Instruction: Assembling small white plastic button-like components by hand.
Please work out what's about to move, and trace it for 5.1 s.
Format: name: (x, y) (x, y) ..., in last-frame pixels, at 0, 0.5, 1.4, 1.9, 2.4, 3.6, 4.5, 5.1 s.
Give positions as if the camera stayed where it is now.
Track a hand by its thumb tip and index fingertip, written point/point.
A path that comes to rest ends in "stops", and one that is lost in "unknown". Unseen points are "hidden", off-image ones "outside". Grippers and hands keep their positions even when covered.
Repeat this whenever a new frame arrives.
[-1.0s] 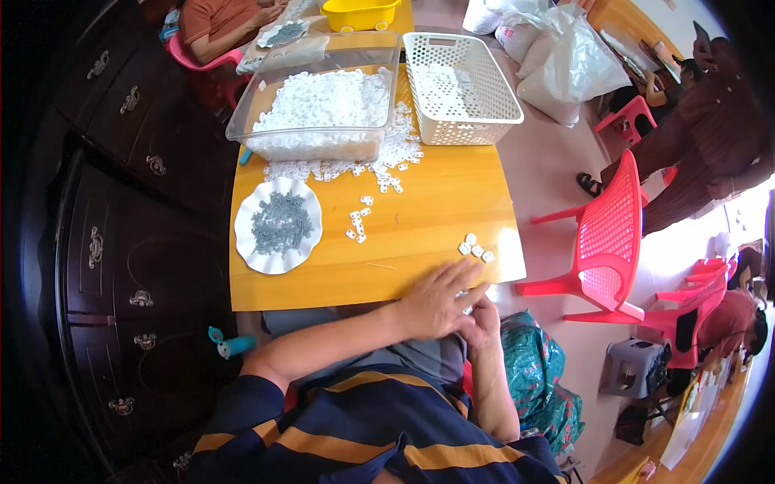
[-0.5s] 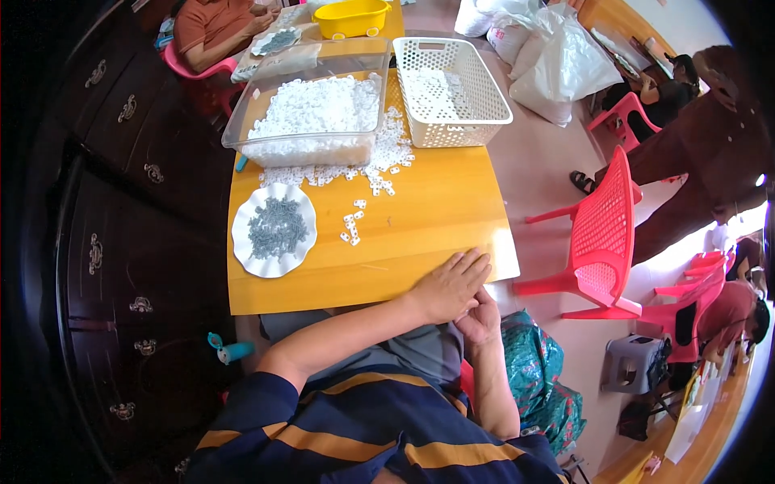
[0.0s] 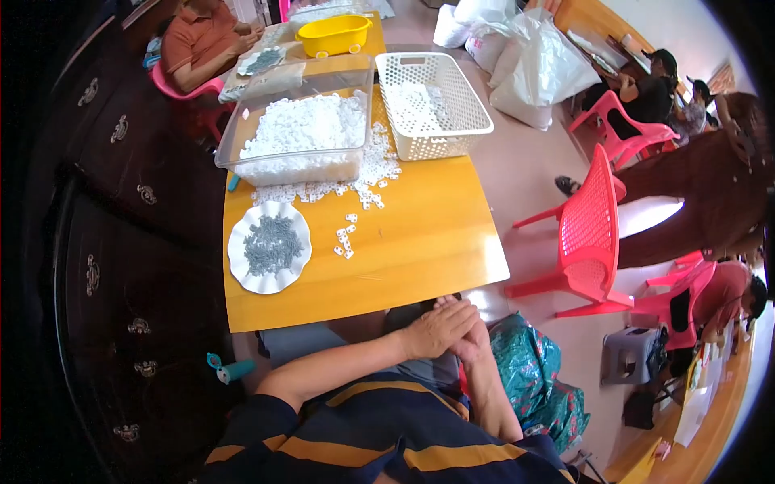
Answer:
handful of white plastic parts: hidden hidden hidden hidden hidden (326, 134) (302, 117) (335, 93)
left hand: (459, 334)/(476, 314) (433, 315)/(442, 294) (382, 330)/(385, 321) (384, 331)/(386, 323) (371, 322)/(373, 313) (333, 147)/(326, 125) (317, 122)/(307, 116) (351, 102)/(345, 101)
right hand: (460, 300)/(449, 296) (491, 256)/(475, 249) (613, 260)/(644, 190) unknown

